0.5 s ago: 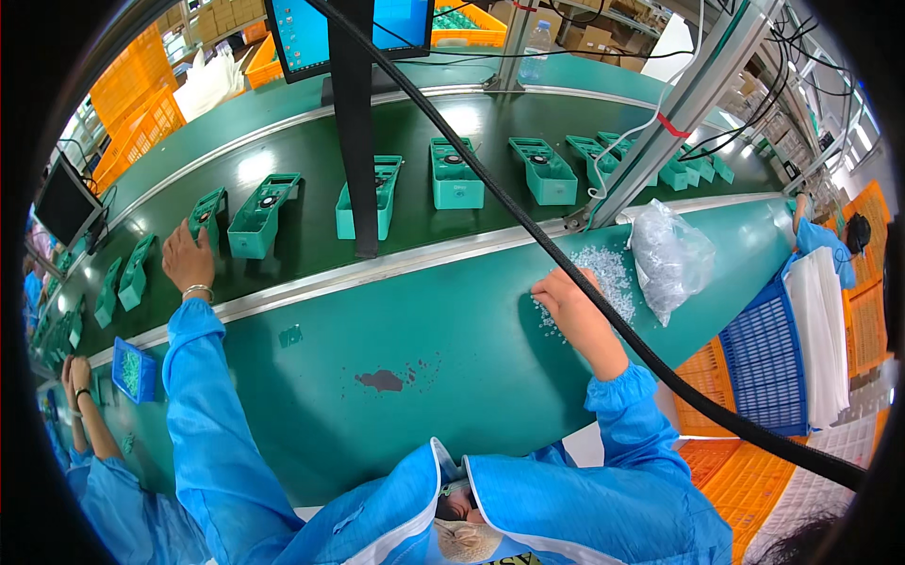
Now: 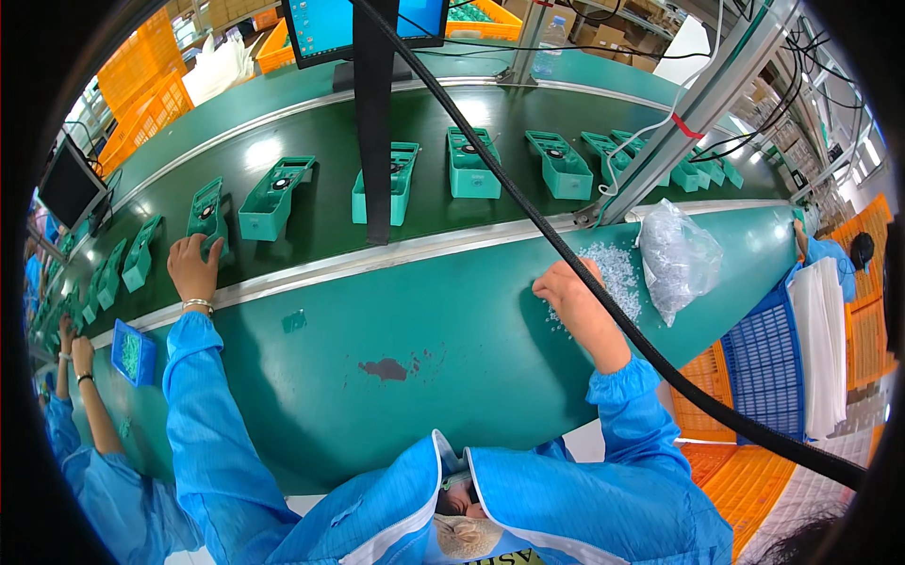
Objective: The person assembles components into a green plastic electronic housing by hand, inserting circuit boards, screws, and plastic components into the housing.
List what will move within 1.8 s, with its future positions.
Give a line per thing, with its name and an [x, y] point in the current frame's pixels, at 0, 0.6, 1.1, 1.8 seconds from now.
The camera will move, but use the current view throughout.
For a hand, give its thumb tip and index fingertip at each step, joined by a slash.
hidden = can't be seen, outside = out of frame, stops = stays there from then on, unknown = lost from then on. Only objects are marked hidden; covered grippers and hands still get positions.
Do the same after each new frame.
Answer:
green plastic housing with speaker: [208, 220] [185, 304] [387, 409] [382, 417]
left hand: [215, 241]/[202, 238] [208, 350]/[192, 347] [394, 493]/[385, 480] [395, 487]/[385, 481]
right hand: [540, 292]/[540, 291] [540, 292]/[540, 291] [426, 363]/[427, 362] [375, 380]/[372, 379]

